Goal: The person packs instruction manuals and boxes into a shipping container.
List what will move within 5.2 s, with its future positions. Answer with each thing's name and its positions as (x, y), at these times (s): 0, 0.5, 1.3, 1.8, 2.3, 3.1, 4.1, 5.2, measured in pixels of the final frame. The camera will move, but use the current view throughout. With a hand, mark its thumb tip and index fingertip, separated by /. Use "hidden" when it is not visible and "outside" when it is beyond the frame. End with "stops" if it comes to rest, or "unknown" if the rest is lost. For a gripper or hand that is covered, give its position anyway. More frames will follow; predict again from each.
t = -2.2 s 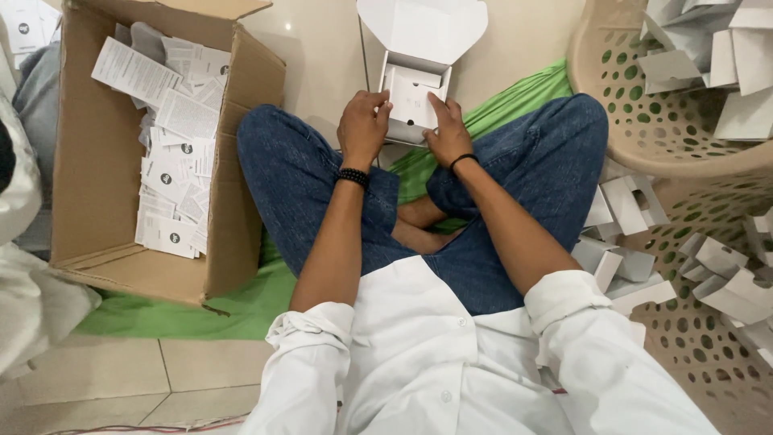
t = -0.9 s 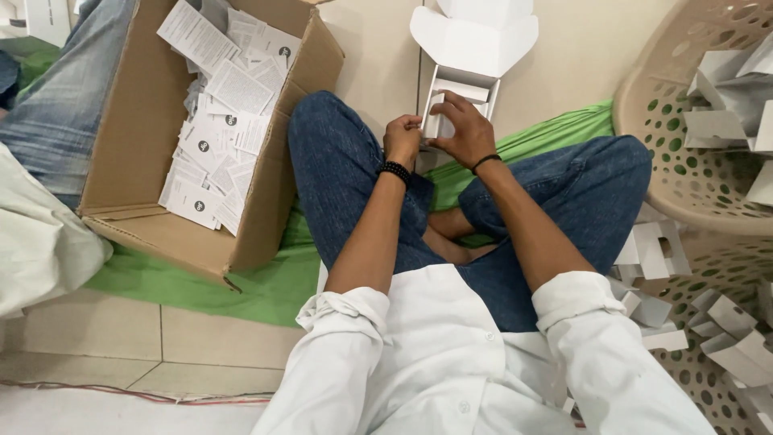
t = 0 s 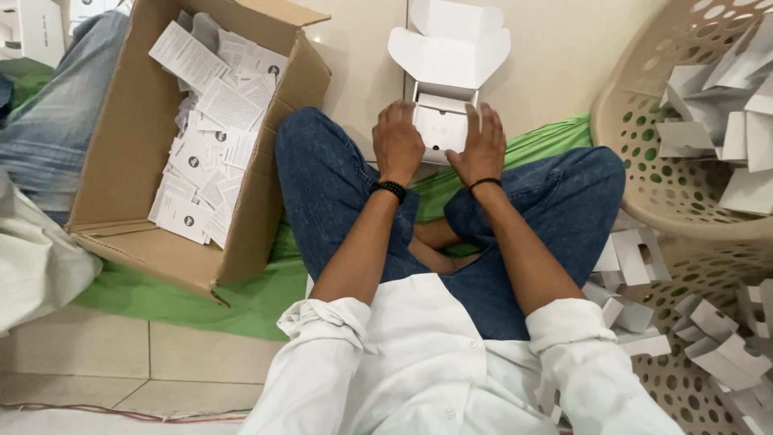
white product box with QR code lid: (443, 118) (436, 121) (426, 110) (436, 112) (444, 125) (436, 130) (438, 112) (437, 112)
white cardboard insert with round hole: (440, 128) (439, 125) (423, 117) hidden hidden hidden (433, 118) hidden
left hand: (407, 131)/(407, 106) (431, 131)/(440, 123) (386, 38)/(393, 49) (369, 74)/(394, 87) (409, 94)/(413, 92) (421, 125)/(403, 113) (372, 77)/(394, 63) (396, 87)/(402, 85)
right hand: (446, 154)/(466, 104) (453, 163)/(469, 127) (485, 33)/(465, 54) (516, 71)/(482, 84) (502, 93)/(478, 94) (457, 128)/(477, 111) (510, 91)/(484, 91) (505, 95)/(492, 78)

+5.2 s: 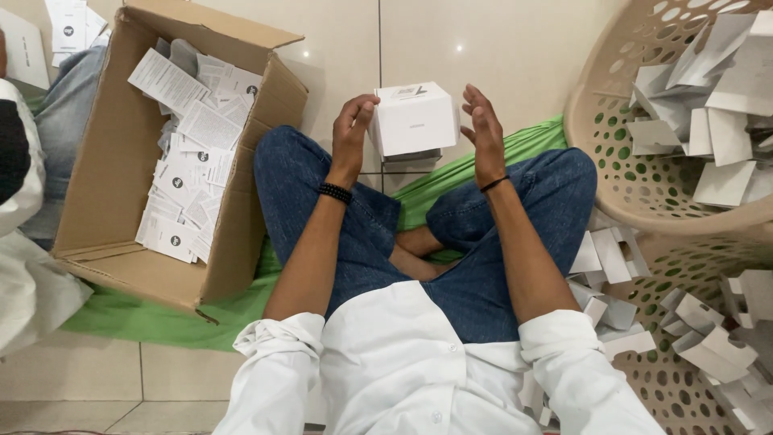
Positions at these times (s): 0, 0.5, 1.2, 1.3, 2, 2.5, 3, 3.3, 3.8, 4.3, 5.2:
white product box with QR code lid: (413, 126) (407, 133) (435, 131) (435, 132) (435, 134) (435, 136) (426, 125) outside stops
left hand: (372, 104)/(379, 101) (389, 159)/(383, 139) (405, 125)/(398, 114) (407, 127)/(401, 112) (407, 130)/(404, 113) (410, 159)/(407, 131) (405, 145)/(389, 114) (403, 145)/(390, 114) (394, 137)/(378, 113) (393, 140)/(385, 127) (478, 275)/(479, 219)
right hand: (476, 107)/(466, 91) (429, 147)/(441, 153) (472, 105)/(469, 103) (472, 105)/(468, 104) (477, 108)/(468, 109) (475, 106)/(471, 108) (446, 136)/(459, 105) (462, 132)/(482, 118) (466, 136)/(477, 143) (342, 84)/(342, 71) (469, 158)/(460, 142)

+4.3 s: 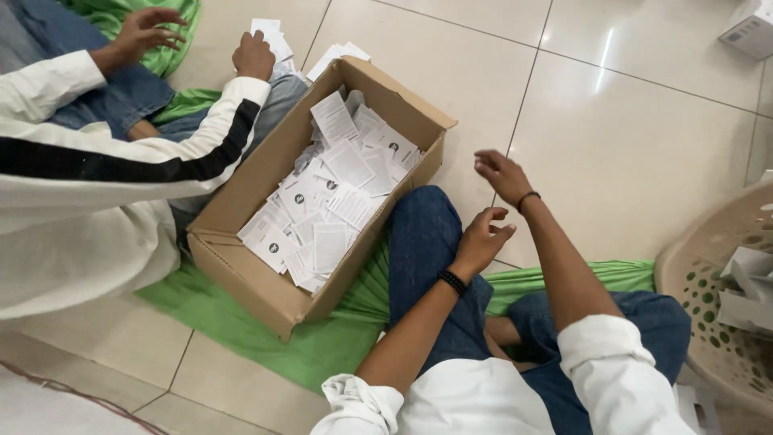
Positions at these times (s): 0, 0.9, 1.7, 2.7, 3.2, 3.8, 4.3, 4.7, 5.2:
white product box with QR code lid: hidden hidden hidden outside outside (704, 129) (702, 65) (702, 65) (578, 123)
white product box with printed icons: hidden hidden hidden outside outside outside (772, 1) (711, 22) (642, 68)
white product box with blue label: hidden hidden hidden hidden (744, 243) (643, 196) (662, 151) stops
left hand: (514, 226)/(504, 212) (695, 391)/(727, 346) outside (611, 155)/(646, 104) (601, 163)/(639, 119) (582, 143)/(591, 89) (568, 143)/(584, 95) (561, 110)/(574, 80) (572, 92)/(543, 96)
right hand: (477, 165)/(478, 154) (612, 272)/(605, 255) outside outside outside (692, 128)/(698, 120) (743, 24)/outside (653, 66)/(696, 36) (624, 72)/(639, 59)

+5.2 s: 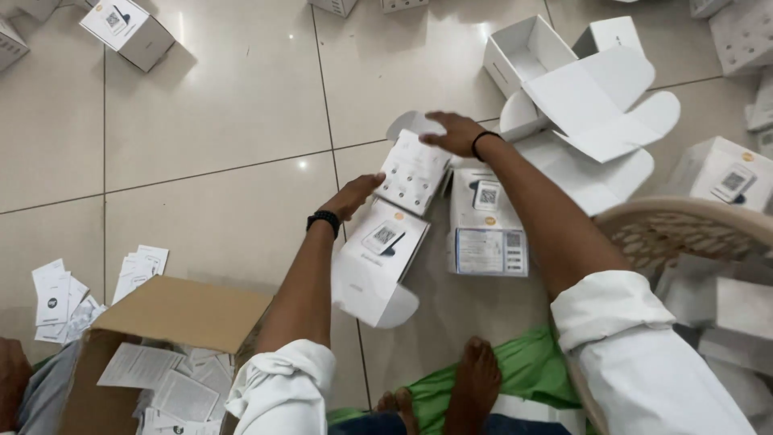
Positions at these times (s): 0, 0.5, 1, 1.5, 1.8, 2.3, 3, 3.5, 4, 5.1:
white product box with QR code lid: (379, 260) (335, 388) (351, 355) (357, 342) (362, 359) (377, 315) (402, 326) (407, 356) (404, 364) (395, 346)
white product box with printed icons: (414, 169) (353, 354) (353, 354) (353, 354) (353, 354) hidden hidden (376, 108) (307, 149) (307, 149)
left hand: (383, 183)/(369, 181) (349, 306)/(328, 263) (367, 342)/(334, 280) (353, 313)/(329, 297) (295, 307)/(311, 275) (360, 329)/(346, 307) (396, 347)/(369, 328) (410, 383)/(389, 350) (374, 362)/(339, 334) (390, 387)/(369, 354)
right hand: (421, 141)/(433, 113) (483, 153)/(475, 159) (383, 344)/(389, 315) (386, 328)/(401, 303) (422, 300)/(409, 288) (466, 211)/(449, 199) (531, 268)/(481, 278) (432, 349)/(416, 348) (740, 196)/outside (398, 410)/(399, 373)

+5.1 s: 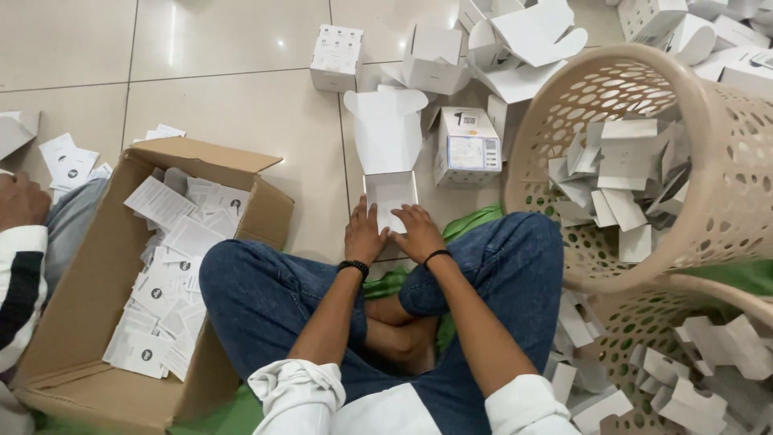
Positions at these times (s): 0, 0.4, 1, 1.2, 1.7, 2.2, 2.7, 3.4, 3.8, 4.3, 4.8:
white product box with QR code lid: (391, 201) (390, 199) (390, 203) (394, 202) (385, 205) (362, 219) stops
white leaflet with round logo: hidden hidden hidden hidden hidden hidden hidden (137, 275) (156, 288) (186, 241) (187, 242)
left hand: (386, 229)/(372, 203) (382, 227)/(367, 205) (384, 229)/(368, 208) (389, 230)/(371, 209) (382, 231)/(362, 210) (326, 229)/(309, 208) (171, 262)/(153, 248) (141, 296)/(133, 291) (148, 280)/(134, 273) (182, 321)/(152, 310) (168, 310)/(157, 308)
right hand: (393, 235)/(394, 211) (378, 238)/(385, 223) (384, 238)/(388, 230) (387, 238)/(392, 229) (390, 240)/(388, 233) (369, 253)/(371, 245) (248, 227)/(248, 217) (189, 245)/(180, 240) (173, 277)/(164, 258) (197, 246)/(189, 226) (201, 247)/(191, 229)

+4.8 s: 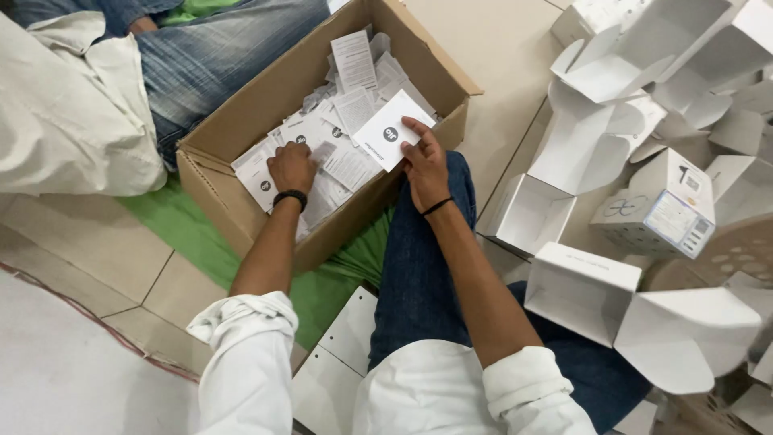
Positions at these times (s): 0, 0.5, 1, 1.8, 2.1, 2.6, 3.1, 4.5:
white product box with QR code lid: (529, 216) (529, 216) (529, 216) (529, 216) (529, 216) (529, 216) (520, 219) (555, 257)
white leaflet with round logo: (394, 130) (396, 119) (442, 121) hidden hidden hidden hidden hidden
white leaflet with QR code: hidden (355, 116) (411, 124) (420, 130) (424, 143) (548, 283) (586, 265) (538, 254)
small clear plastic bag: hidden hidden hidden hidden hidden (428, 106) hidden outside
open white box with rounded flaps: (616, 308) (616, 308) (616, 308) (616, 308) (616, 308) (639, 288) (683, 281) (683, 281)
left hand: (316, 164)/(309, 155) (345, 123)/(344, 129) (353, 110)/(359, 108) (320, 147)/(308, 116) (367, 140)/(356, 114) (438, 111)/(434, 108) (499, 266)/(502, 263) outside
right hand: (402, 144)/(404, 120) (383, 137)/(394, 114) (415, 134)/(421, 119) (426, 147)/(450, 106) (433, 159)/(466, 116) (563, 281)/(564, 262) (603, 270)/(616, 253) outside

